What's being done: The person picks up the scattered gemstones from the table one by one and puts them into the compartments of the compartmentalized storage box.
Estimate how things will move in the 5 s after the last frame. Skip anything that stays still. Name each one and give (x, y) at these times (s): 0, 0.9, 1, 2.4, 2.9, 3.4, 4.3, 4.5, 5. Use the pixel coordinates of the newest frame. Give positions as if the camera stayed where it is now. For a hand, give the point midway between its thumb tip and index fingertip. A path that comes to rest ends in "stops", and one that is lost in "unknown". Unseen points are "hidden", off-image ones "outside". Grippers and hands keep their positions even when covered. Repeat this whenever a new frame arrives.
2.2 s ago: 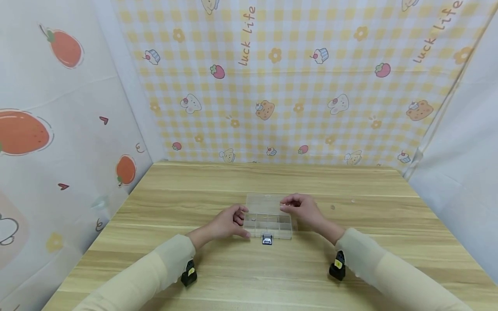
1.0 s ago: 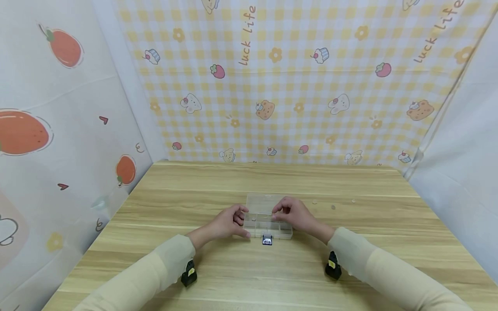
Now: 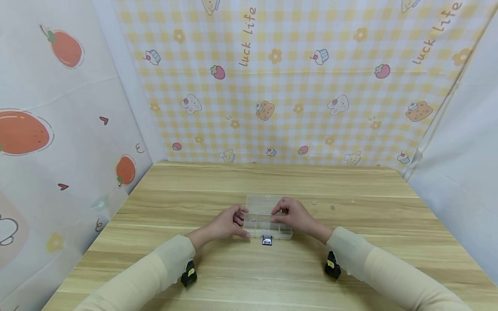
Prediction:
right hand: (269, 220) (282, 206) (285, 203) (341, 188) (351, 191) (354, 195) (351, 200) stops

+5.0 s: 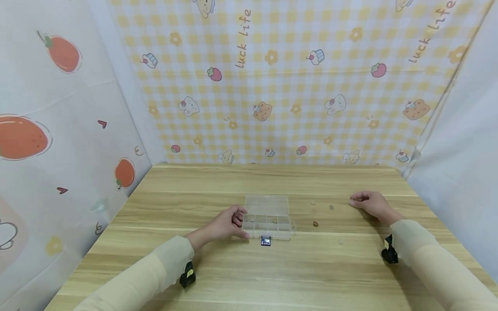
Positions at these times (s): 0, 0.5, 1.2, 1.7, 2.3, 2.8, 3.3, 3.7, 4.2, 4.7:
tiny pale gemstone: (349, 202) (349, 202) (349, 200) (341, 198) (327, 196) (312, 201) (298, 208) (289, 213) (283, 218) (283, 218)
right hand: (350, 201) (349, 202) (349, 199) (341, 197) (326, 196) (312, 201) (297, 209) (287, 216) (282, 220) (281, 220)

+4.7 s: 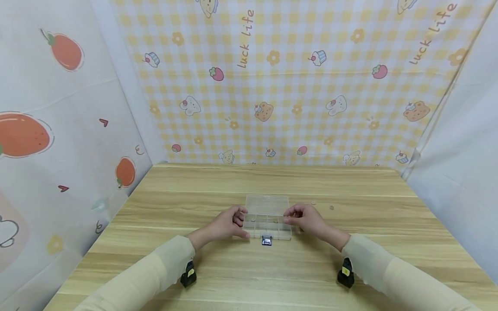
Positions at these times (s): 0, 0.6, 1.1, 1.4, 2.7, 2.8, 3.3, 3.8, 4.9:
right hand: (282, 220) (283, 220) (285, 219) (290, 217) (321, 217) (324, 218) (337, 226) (340, 235) (341, 244)

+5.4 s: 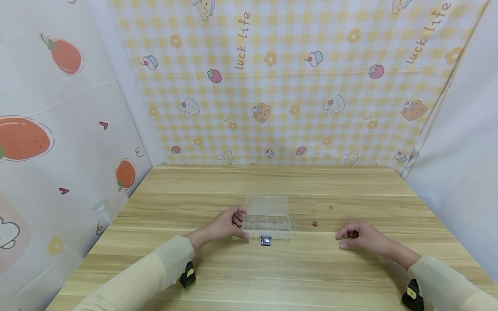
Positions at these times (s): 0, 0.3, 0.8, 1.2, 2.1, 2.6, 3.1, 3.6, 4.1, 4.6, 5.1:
small clear gemstone: (339, 242) (339, 242) (338, 241) (334, 236) (314, 223) (293, 220) (274, 220) (261, 221) (251, 222) (249, 224) (247, 226)
right hand: (338, 244) (338, 244) (338, 243) (334, 238) (311, 226) (292, 223) (272, 223) (258, 224) (247, 224) (244, 226) (243, 229)

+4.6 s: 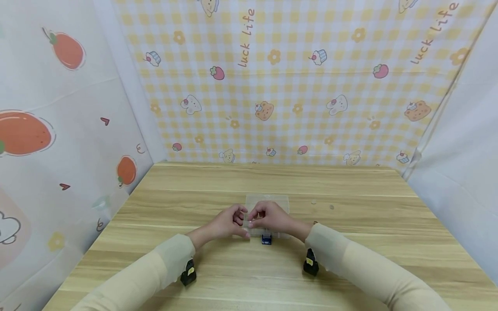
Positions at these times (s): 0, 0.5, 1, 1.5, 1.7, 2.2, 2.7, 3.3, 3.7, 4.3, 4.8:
right hand: (245, 225) (245, 228) (245, 228) (247, 225) (251, 222) (265, 213) (283, 206) (306, 200) (320, 196) (331, 198) (332, 203)

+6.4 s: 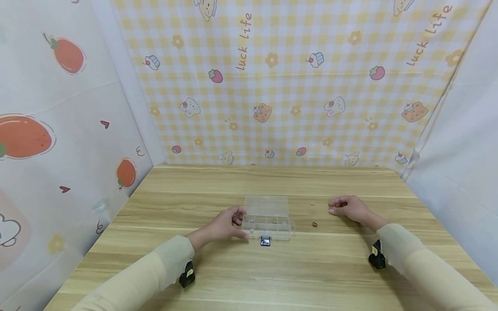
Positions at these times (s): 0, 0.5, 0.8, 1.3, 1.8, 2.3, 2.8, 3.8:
small grayish gemstone: (329, 208) (329, 208) (329, 208) (328, 207) (323, 203) (316, 204) (306, 206) (282, 211)
right hand: (327, 209) (327, 209) (327, 210) (327, 206) (322, 204) (316, 205) (306, 207) (281, 214)

